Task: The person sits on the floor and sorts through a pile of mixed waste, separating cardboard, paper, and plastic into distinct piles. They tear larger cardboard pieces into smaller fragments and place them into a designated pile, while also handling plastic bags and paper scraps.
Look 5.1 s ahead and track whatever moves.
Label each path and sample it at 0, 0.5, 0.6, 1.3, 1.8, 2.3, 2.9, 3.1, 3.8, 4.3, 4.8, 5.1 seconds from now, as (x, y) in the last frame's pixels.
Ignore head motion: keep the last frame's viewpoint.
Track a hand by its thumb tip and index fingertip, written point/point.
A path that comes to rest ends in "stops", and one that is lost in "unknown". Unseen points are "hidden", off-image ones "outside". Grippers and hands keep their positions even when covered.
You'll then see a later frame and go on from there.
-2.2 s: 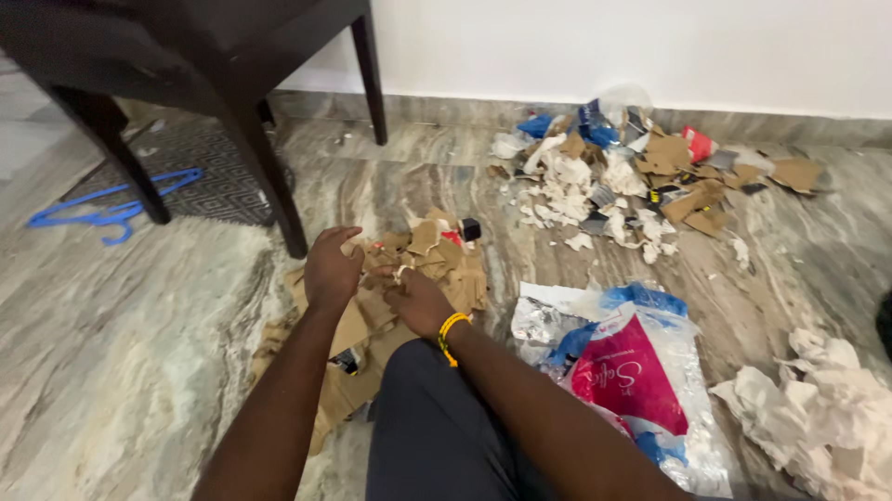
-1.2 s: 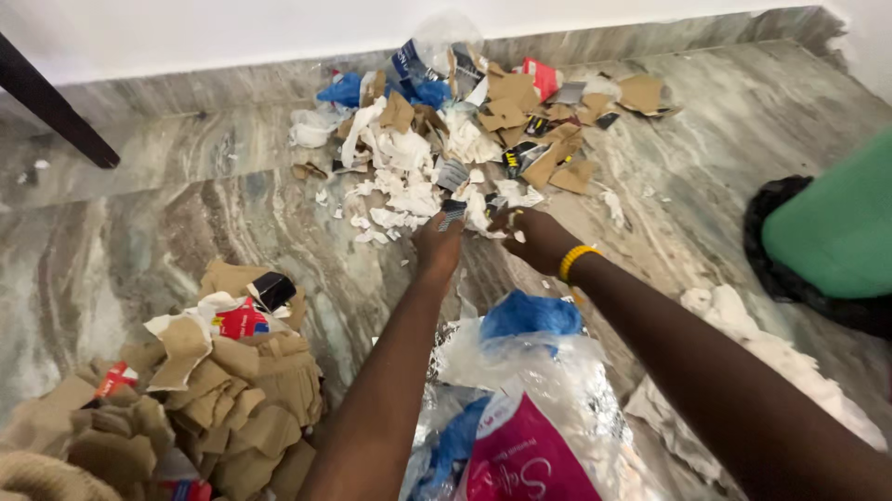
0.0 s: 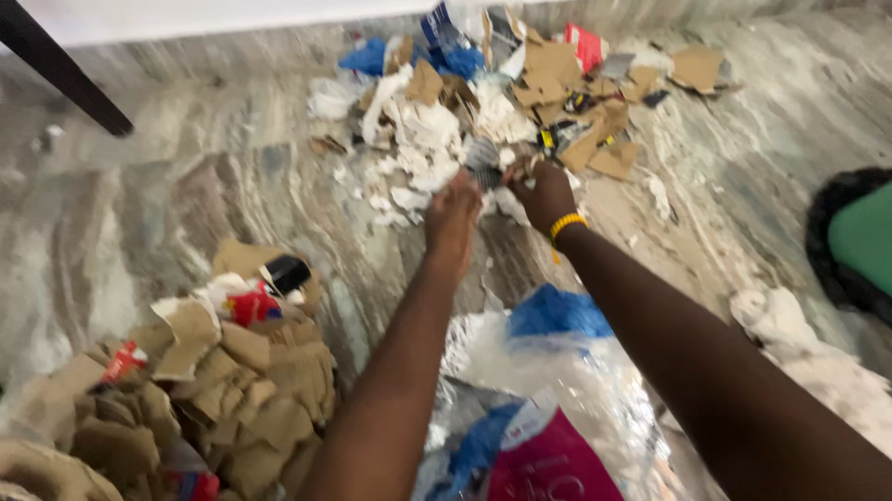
small black-and-white patterned cardboard scrap: (485, 175) (530, 154) (544, 158) (475, 367) outside outside outside outside stops
brown cardboard piece with black and yellow print: (580, 145) (580, 145) (580, 145) (580, 145) (580, 145) (580, 145) (580, 145) (580, 145) (580, 145) (584, 154) (595, 142) (636, 121)
left hand: (471, 185)/(465, 171) (519, 160)/(519, 154) (526, 156)/(529, 158) (412, 345)/(438, 310) outside outside outside outside (567, 190)/(567, 197) (577, 148)/(547, 152) (578, 141)/(560, 128) (620, 103)/(619, 107)
right hand: (508, 181)/(509, 179) (564, 162)/(569, 156) (586, 163)/(598, 151) (567, 317)/(553, 301) outside outside outside outside (573, 270)/(561, 249) (640, 196)/(625, 188) (606, 171)/(594, 156) (661, 135)/(644, 145)

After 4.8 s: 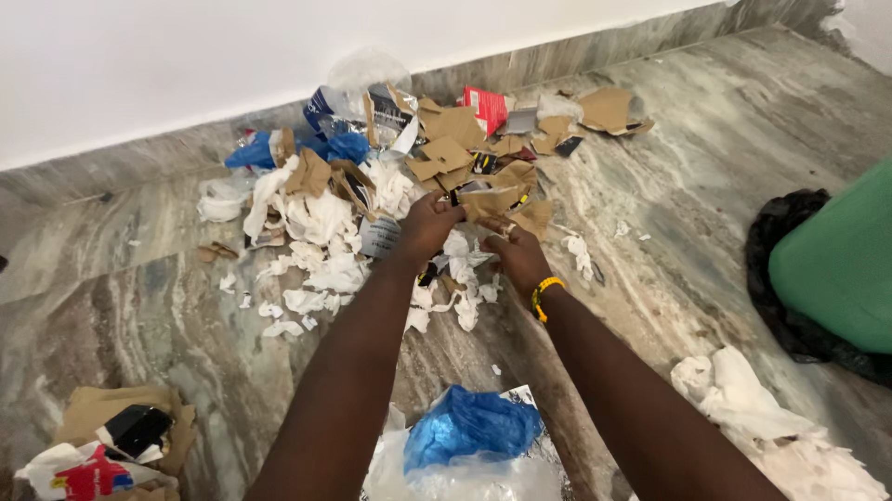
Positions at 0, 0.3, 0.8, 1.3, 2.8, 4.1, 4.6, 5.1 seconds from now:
brown cardboard piece with black and yellow print: (486, 203) (498, 189) (546, 349) outside (92, 496) outside outside outside
left hand: (462, 208)/(448, 195) (462, 179)/(468, 180) (457, 320)/(493, 308) outside (80, 433)/(109, 440) outside outside outside
right hand: (487, 238)/(477, 222) (506, 206)/(502, 215) (565, 396)/(557, 324) outside (185, 445)/(202, 431) outside outside outside

